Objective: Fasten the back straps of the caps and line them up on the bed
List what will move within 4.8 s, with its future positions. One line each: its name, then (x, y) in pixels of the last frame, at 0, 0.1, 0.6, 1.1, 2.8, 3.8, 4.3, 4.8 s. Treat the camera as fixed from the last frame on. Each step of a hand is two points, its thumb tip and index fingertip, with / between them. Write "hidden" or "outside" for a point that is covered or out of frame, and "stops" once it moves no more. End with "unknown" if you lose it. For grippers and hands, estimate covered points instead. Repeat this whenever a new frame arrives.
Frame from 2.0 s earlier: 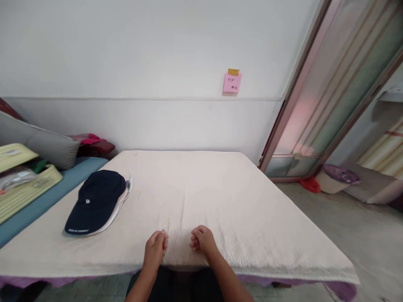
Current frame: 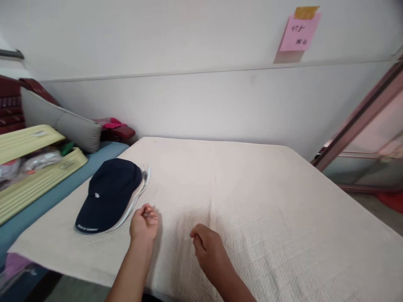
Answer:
navy baseball cap: (109, 194) (109, 194) (109, 194) (103, 191) (194, 261) (213, 275) (213, 273) (215, 280)
left hand: (150, 208)/(145, 206) (137, 210)/(133, 209) (120, 211)/(121, 211) (109, 207)/(117, 203) unknown
right hand: (200, 238)/(193, 241) (194, 241)/(188, 245) (188, 244)/(182, 249) (188, 247)/(181, 251) (221, 262)/(214, 246) (239, 244)/(227, 245) (230, 250)/(226, 247) (238, 230)/(235, 227)

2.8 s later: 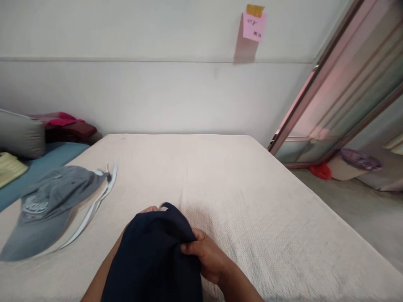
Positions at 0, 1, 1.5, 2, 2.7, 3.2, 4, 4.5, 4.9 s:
navy baseball cap: (156, 256) (173, 264) (176, 262) (177, 268) (179, 276) (179, 278) (181, 282) stops
right hand: (182, 249)/(177, 236) (198, 229)/(188, 232) (191, 236)/(189, 234) (200, 216)/(198, 213) (196, 208)/(190, 219) (192, 216)/(187, 224) (190, 235)/(194, 244) (194, 236)/(195, 244) (194, 233)/(197, 242)

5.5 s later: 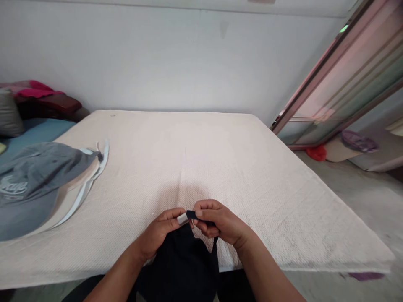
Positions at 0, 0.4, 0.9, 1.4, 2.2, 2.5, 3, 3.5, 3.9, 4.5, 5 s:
left hand: (184, 220)/(188, 216) (183, 217)/(187, 215) (187, 219)/(189, 222) (186, 218)/(191, 224) (189, 228)/(195, 230) (192, 229)/(202, 230) (193, 232)/(202, 235) (184, 221)/(189, 223) (189, 232)/(192, 224) (192, 230)/(197, 228) (193, 235)/(198, 236)
right hand: (194, 213)/(198, 222) (193, 217)/(196, 227) (194, 222)/(195, 231) (194, 220)/(190, 216) (197, 225)/(186, 214) (197, 224)/(188, 206) (194, 227)/(185, 209) (194, 221)/(193, 222) (194, 225)/(195, 223) (194, 224)/(195, 221) (196, 227)/(194, 222)

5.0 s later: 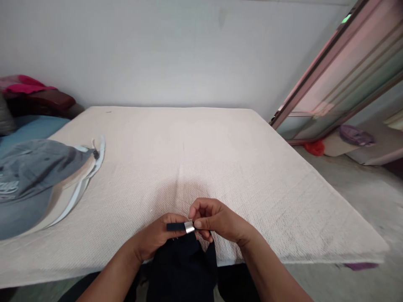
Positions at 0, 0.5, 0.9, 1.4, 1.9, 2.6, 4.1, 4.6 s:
navy baseball cap: (182, 265) (183, 266) (183, 266) (185, 261) (194, 226) (172, 191) (261, 143) (261, 143)
left hand: (190, 231)/(195, 232) (188, 236)/(190, 228) (191, 224)/(197, 234) (186, 211)/(194, 219) (162, 193)/(171, 194) (140, 179)/(144, 169) (113, 190)/(106, 188) (40, 208)/(39, 207)
right hand: (194, 224)/(192, 219) (189, 227)/(192, 223) (189, 223)/(193, 221) (190, 209)/(188, 210) (220, 180)/(217, 182) (216, 205)/(202, 203) (274, 177)/(272, 173) (222, 182)/(222, 181)

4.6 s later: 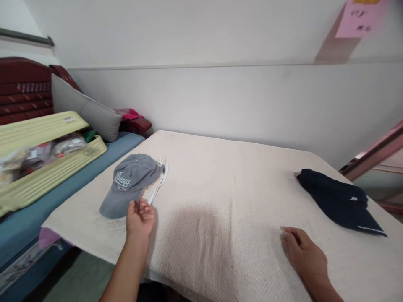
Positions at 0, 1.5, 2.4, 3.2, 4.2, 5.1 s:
gray baseball cap with white lettering: (130, 183) (247, 252) (240, 286) outside outside outside
right hand: (287, 232)/(285, 230) (295, 241)/(278, 225) (272, 234)/(259, 242) (274, 227)/(262, 226) (260, 244)/(260, 251) (260, 245)/(261, 255)

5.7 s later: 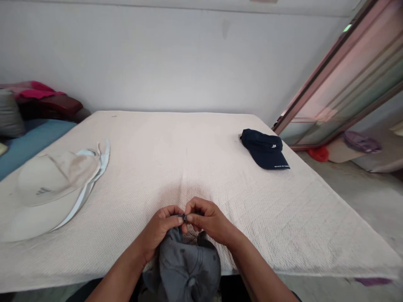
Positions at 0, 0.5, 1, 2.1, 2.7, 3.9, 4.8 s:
gray baseball cap with white lettering: (188, 265) (189, 266) (189, 268) (191, 274) (190, 272) stops
right hand: (186, 217)/(188, 216) (190, 211)/(190, 211) (191, 218)/(189, 217) (200, 207)/(201, 202) (194, 221)/(195, 219) (198, 222)/(194, 219) (198, 220)/(193, 219)

